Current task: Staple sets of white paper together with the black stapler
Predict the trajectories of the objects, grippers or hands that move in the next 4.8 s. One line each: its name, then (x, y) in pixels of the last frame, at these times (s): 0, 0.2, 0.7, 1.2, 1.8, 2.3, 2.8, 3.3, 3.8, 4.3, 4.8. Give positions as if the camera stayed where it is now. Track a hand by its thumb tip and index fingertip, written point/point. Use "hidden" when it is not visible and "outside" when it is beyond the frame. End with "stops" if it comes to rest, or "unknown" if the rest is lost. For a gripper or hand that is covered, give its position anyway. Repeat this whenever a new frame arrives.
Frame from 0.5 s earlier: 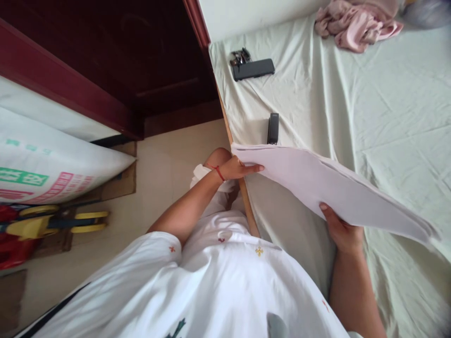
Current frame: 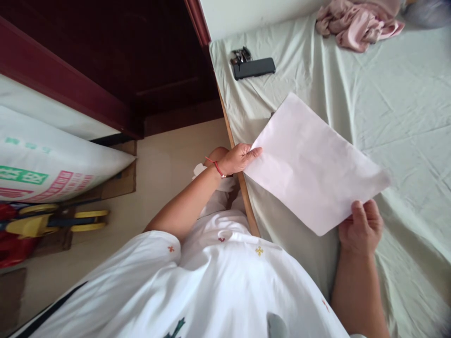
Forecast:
stack of white paper sheets: (314, 164) (312, 182) (315, 189) (303, 189) (316, 201) (304, 190) (307, 192) (309, 191) (312, 192) (309, 183) (330, 182)
left hand: (266, 150)/(249, 164) (270, 157)/(260, 169) (262, 160)/(262, 159) (263, 153)/(264, 155) (270, 155)/(271, 154) (264, 145)/(263, 139) (263, 144)/(266, 134) (262, 140)/(275, 132) (261, 142)/(275, 133) (260, 147)/(276, 133) (260, 141)/(265, 135)
right hand: (353, 201)/(351, 196) (361, 203)/(359, 200) (351, 200)/(355, 205) (346, 207)/(353, 198) (329, 173)/(329, 175) (323, 168)/(324, 173) (327, 168)/(328, 172) (330, 168)/(331, 171) (332, 168)/(334, 172) (338, 165)/(339, 169) (360, 165)/(358, 163)

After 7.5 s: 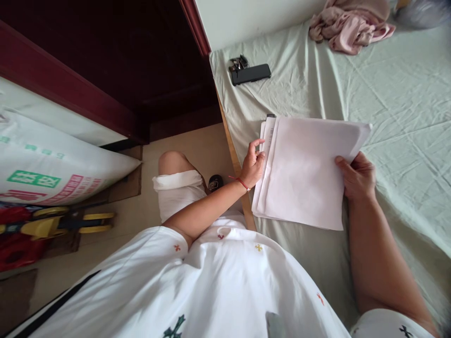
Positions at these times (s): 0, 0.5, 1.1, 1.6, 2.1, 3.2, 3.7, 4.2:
stack of white paper sheets: (306, 172) (310, 173) (305, 172) (305, 172) (306, 173) (302, 177) (303, 176) (296, 176)
left hand: (267, 150)/(265, 144) (268, 150)/(272, 151) (275, 155)/(264, 159) (268, 152)/(266, 138) (268, 151)/(271, 153) (269, 151)/(266, 161) stops
right hand: (336, 159)/(340, 155) (338, 158)/(339, 154) (338, 157)/(343, 159) (337, 158)/(338, 158) (336, 158)/(336, 156) (337, 157)/(339, 159) (336, 158)/(339, 160) (333, 157)/(333, 165)

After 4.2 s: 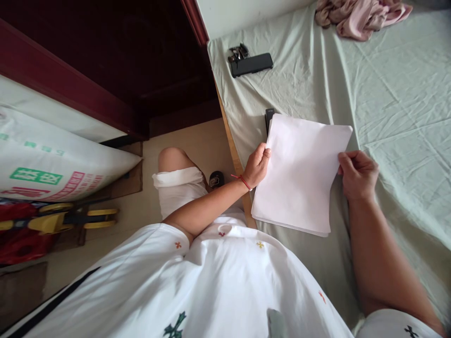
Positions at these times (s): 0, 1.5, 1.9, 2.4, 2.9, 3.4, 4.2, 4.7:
stack of white paper sheets: (299, 174) (288, 125) (308, 130) (301, 146) (310, 147) (301, 148) (308, 171) (326, 183)
left hand: (273, 148)/(268, 158) (241, 107)/(242, 119) (271, 120)/(267, 131) (253, 145)/(251, 129) (248, 147)/(248, 128) (258, 161)/(262, 146) (273, 152)/(262, 163) (295, 155)/(269, 151)
right hand: (339, 154)/(339, 162) (350, 163)/(323, 172) (330, 162)/(330, 151) (336, 169)/(338, 162) (331, 168)/(338, 157) (332, 168)/(332, 159) (350, 182)/(368, 168) (335, 188)/(341, 165)

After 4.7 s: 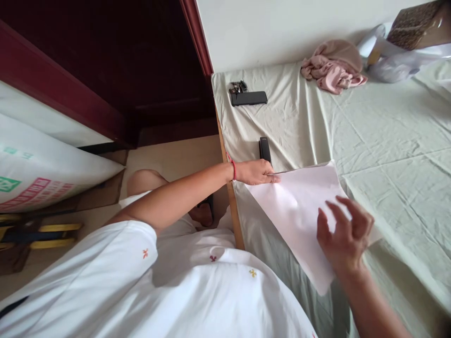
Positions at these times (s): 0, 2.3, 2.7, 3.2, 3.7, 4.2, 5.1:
stack of white paper sheets: (310, 211) (298, 220) stops
left hand: (284, 183)/(261, 178) (265, 166)/(260, 149) (261, 165)/(257, 150) (266, 171)/(266, 157) (265, 169)/(266, 157) (264, 170)/(266, 159) (265, 168)/(255, 148)

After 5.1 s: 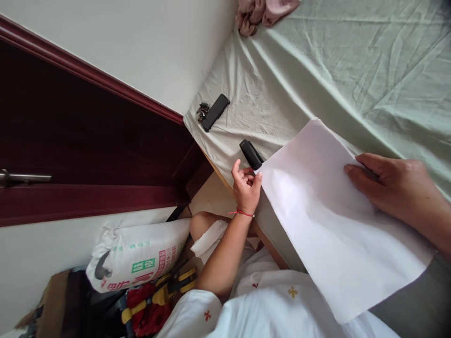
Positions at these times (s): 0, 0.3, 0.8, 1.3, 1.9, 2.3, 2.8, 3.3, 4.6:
stack of white paper sheets: (335, 216) (337, 218) (339, 223) (329, 219) (324, 221) (323, 218) (329, 224) (336, 195) (314, 211)
left hand: (261, 172)/(240, 160) (260, 171)/(244, 166) (266, 176)/(255, 179) (263, 171)/(258, 179) (263, 172)/(259, 179) (262, 172)/(258, 178) (248, 182)/(263, 160) (251, 181)/(243, 158) (256, 190)/(250, 190)
right hand: (350, 171)/(375, 182) (352, 171)/(379, 183) (345, 172)/(363, 186) (343, 175)/(364, 184) (341, 173)/(355, 183) (342, 173)/(353, 183) (343, 172)/(358, 183) (367, 157)/(385, 173) unknown

